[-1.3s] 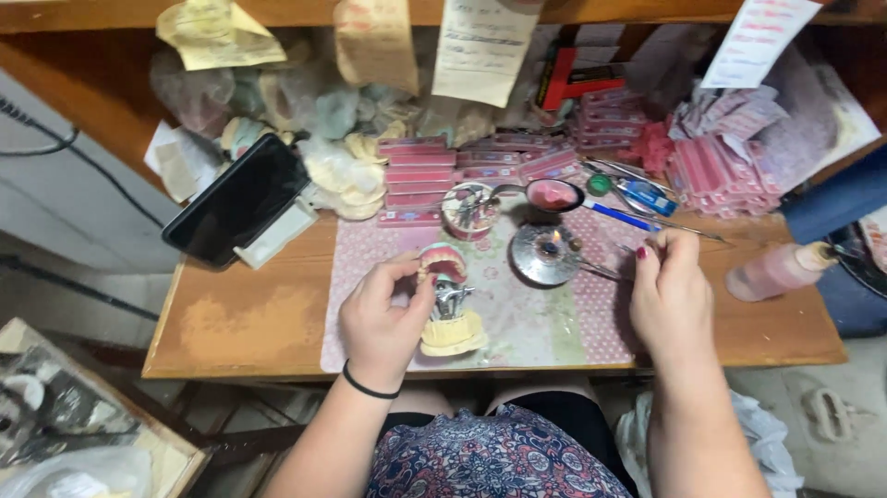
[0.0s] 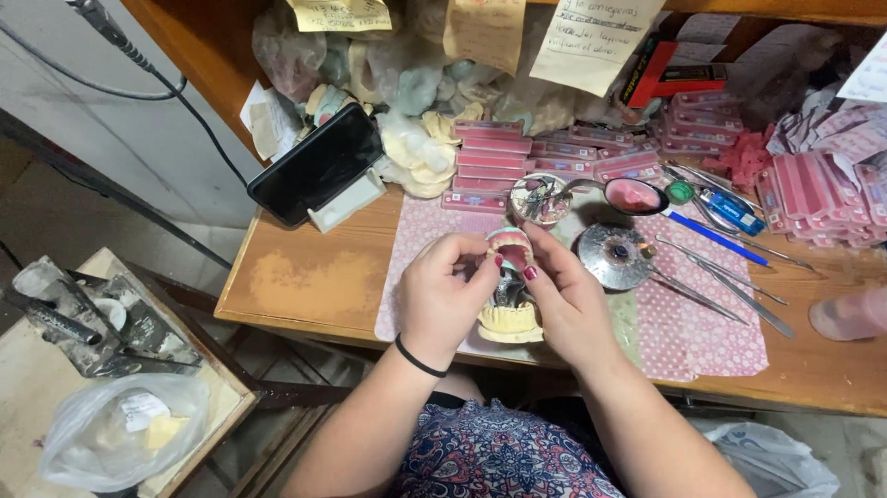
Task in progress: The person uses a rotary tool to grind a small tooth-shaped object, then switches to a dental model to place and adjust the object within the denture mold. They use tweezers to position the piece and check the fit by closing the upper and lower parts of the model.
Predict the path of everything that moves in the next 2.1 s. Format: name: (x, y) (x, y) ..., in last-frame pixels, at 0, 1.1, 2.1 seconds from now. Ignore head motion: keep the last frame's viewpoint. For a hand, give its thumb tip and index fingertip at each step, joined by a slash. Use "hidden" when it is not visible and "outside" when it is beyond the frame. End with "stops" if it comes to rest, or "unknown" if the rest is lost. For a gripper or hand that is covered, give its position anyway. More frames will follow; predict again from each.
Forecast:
left hand: (492, 261)/(484, 251) (488, 254)/(486, 244) (470, 263)/(464, 250)
right hand: (533, 268)/(529, 224) (534, 261)/(525, 222) (541, 270)/(553, 219)

